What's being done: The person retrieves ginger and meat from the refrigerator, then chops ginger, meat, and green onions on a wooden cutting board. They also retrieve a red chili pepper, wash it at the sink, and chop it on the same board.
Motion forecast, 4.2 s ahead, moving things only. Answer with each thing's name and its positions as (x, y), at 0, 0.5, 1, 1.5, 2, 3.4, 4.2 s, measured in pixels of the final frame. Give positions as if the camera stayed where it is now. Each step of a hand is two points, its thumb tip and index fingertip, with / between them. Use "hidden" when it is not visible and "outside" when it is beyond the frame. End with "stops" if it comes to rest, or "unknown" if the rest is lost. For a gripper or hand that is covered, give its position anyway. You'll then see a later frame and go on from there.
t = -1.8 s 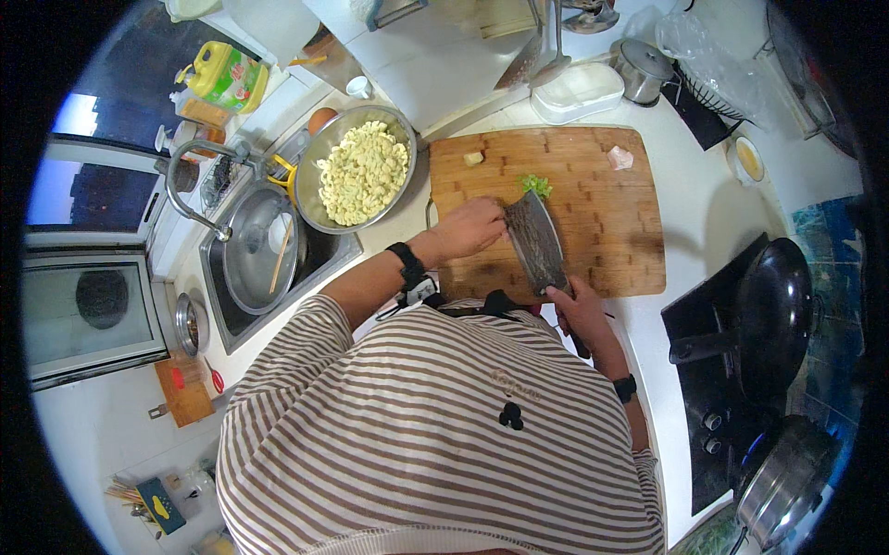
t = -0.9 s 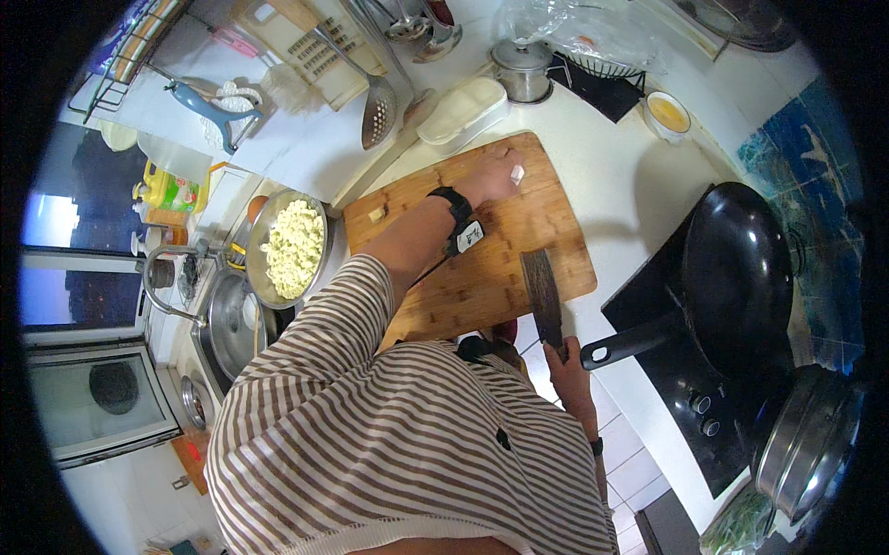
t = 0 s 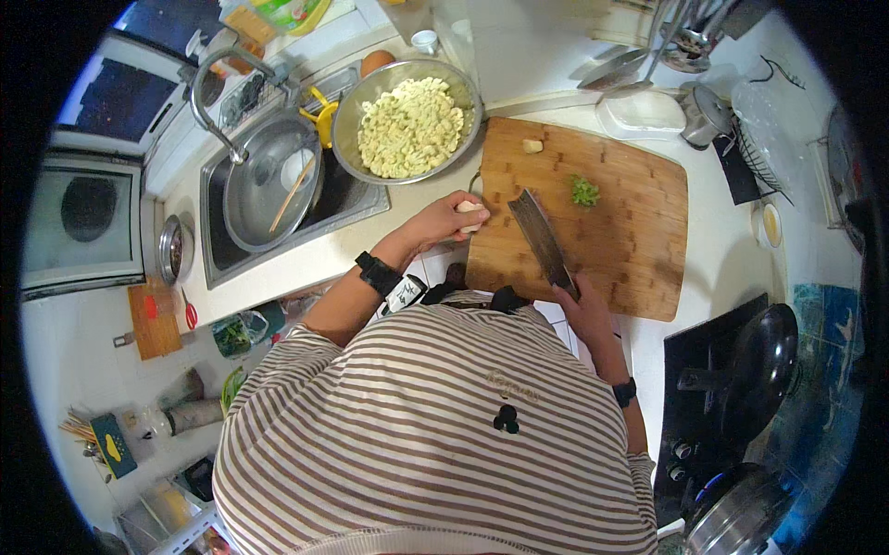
steel cleaver: (542, 241) (543, 231) (548, 236) (550, 234) (529, 224) (523, 217) (529, 200)
piece of raw pink meat: (471, 216) (491, 211) (504, 219) stops
left hand: (488, 209)/(484, 209) (493, 217)/(491, 198) (498, 225)/(498, 206) (494, 220)/(491, 205) (492, 223)/(501, 207) stops
right hand: (558, 289)/(569, 281) (554, 276)/(569, 276) (558, 284)/(572, 284) (560, 284)/(574, 282) (550, 271)/(568, 269) (545, 260)/(563, 257) (537, 244)/(551, 236)

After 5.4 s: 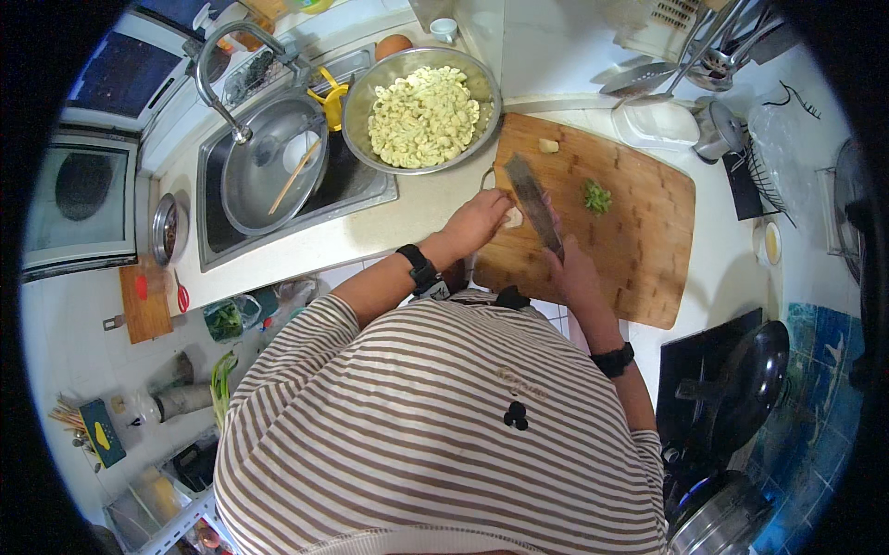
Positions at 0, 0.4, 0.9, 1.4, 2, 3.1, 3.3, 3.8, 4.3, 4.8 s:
steel cleaver: (535, 205) (525, 213) (525, 192) (534, 224) (528, 235) (535, 223) (533, 221) (529, 213) (537, 208) (526, 214)
piece of raw pink meat: (513, 218) (514, 218) (513, 218) (545, 212) (547, 217) (514, 215) stops
left hand: (504, 220)/(510, 204) (504, 222)/(511, 205) (504, 222)/(510, 206) (515, 205)/(517, 196) (529, 214)/(534, 213) (504, 221)/(506, 199) (505, 221)/(508, 200) stops
right hand: (546, 251)/(562, 222) (543, 259)/(561, 242) (534, 237)/(548, 216) (548, 263)/(564, 251) (551, 272)/(561, 262) (551, 272)/(566, 269) (548, 270)/(563, 266) (542, 263)/(559, 250) (547, 260)/(562, 258) (538, 262)/(555, 254)

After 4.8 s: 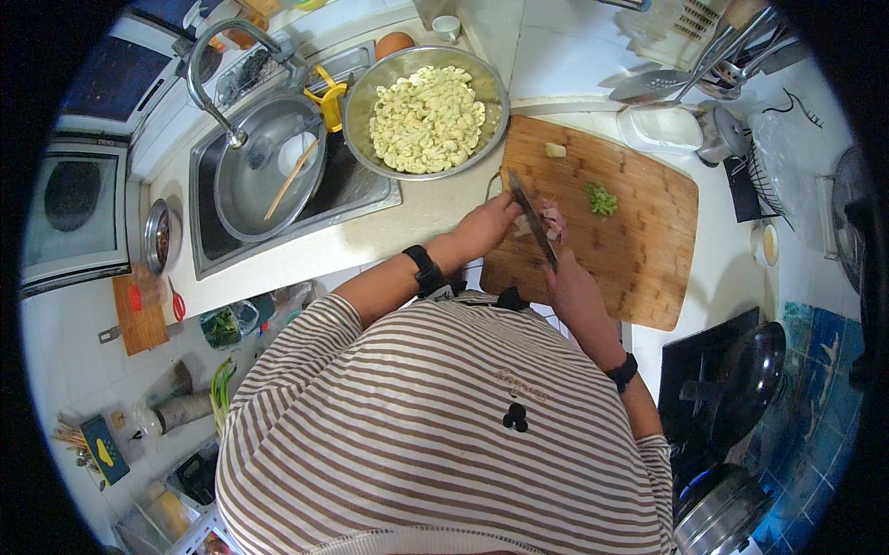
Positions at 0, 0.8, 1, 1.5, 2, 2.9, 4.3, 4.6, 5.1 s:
steel cleaver: (533, 219) (540, 218) (534, 214) (548, 202) (526, 206) (524, 206) (542, 201) (538, 214) (521, 205)
right hand: (546, 268)/(561, 260) (553, 267)/(574, 240) (551, 265)/(571, 235) (549, 253)/(565, 241) (542, 256)/(559, 230) (539, 254)/(554, 234) (544, 251)/(569, 223) (551, 267)/(569, 245) (537, 255)/(551, 245)

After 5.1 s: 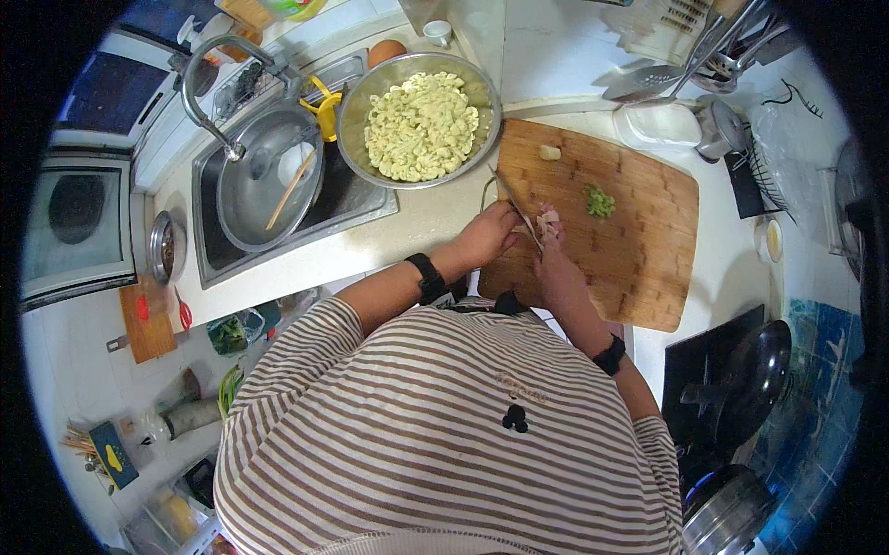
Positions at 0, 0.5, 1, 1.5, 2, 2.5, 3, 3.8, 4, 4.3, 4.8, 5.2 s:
steel cleaver: (518, 210) (531, 221) (512, 210) (529, 225) (517, 204) (526, 226) (519, 202) (513, 212) (513, 201) (550, 206) (543, 212) (536, 218)
right hand: (535, 259)/(549, 248) (544, 269)/(562, 247) (532, 255)/(543, 247) (544, 272)/(560, 258) (531, 249)/(547, 235) (545, 274)/(559, 261) (533, 248)/(546, 236) (534, 261)/(546, 241) (528, 245)/(545, 218) (548, 255)/(562, 247) (549, 263)/(566, 260) (546, 269)/(565, 264)

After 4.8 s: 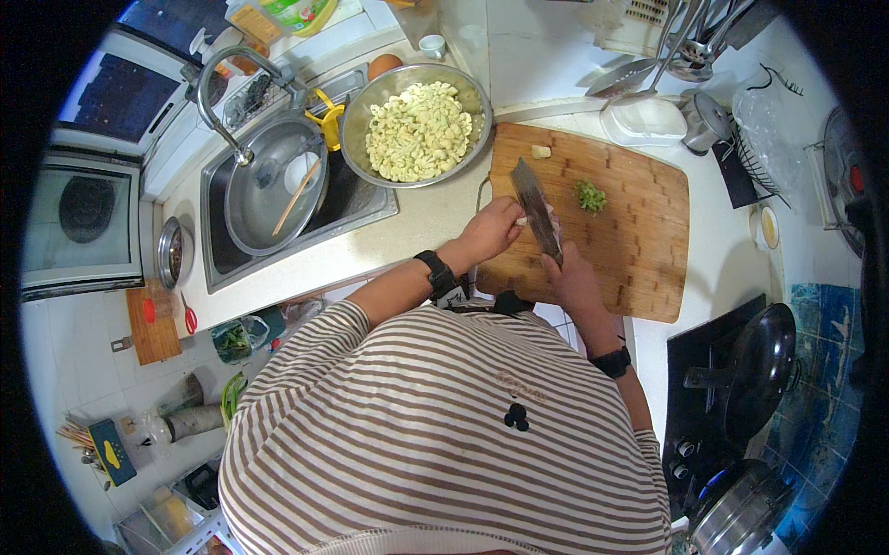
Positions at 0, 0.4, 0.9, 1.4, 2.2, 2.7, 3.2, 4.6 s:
steel cleaver: (536, 208) (529, 213) (517, 204) (522, 205) (535, 185) (531, 206) (518, 209) (518, 206)
piece of raw pink meat: (522, 221) (520, 223) (521, 224) (525, 225) (515, 226) (517, 221) (536, 221) (542, 219)
right hand: (545, 257)/(561, 254) (542, 262)/(560, 257) (531, 250)/(548, 236) (530, 248)/(549, 238) (535, 233)/(550, 217) (543, 251)/(558, 234) (538, 253)/(553, 245) (539, 248)/(552, 236)

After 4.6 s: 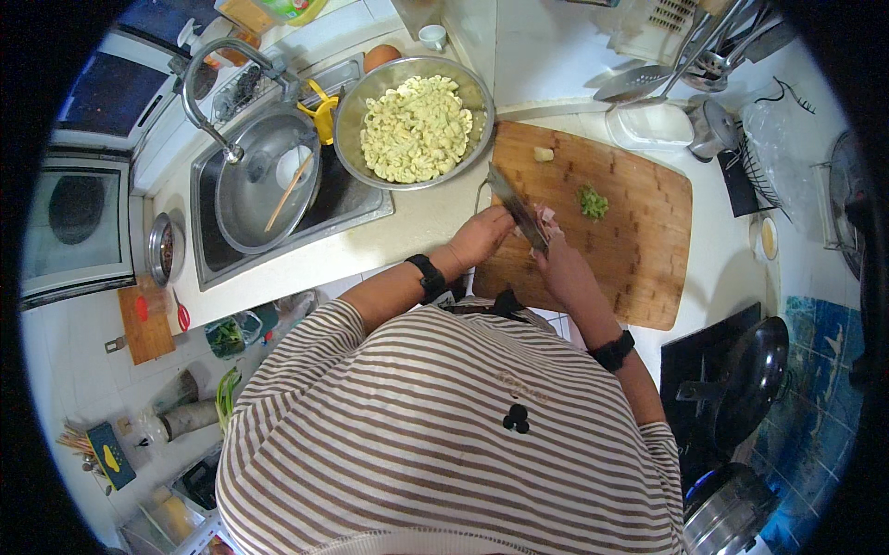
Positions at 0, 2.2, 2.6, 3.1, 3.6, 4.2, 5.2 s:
steel cleaver: (518, 208) (507, 214) (544, 208) (519, 228) (507, 230) (527, 209) (540, 270)
left hand: (508, 231)/(511, 224) (494, 251)/(506, 240) (504, 239)/(513, 232) (497, 247)/(510, 237) (495, 254)/(510, 238) (503, 250)/(518, 234) (509, 211)/(512, 200)
right hand: (538, 253)/(551, 241) (531, 258)/(543, 241) (545, 260)/(563, 239) (541, 274)/(555, 259) (538, 273)/(551, 259) (535, 254)/(551, 238) (569, 310)/(581, 299)

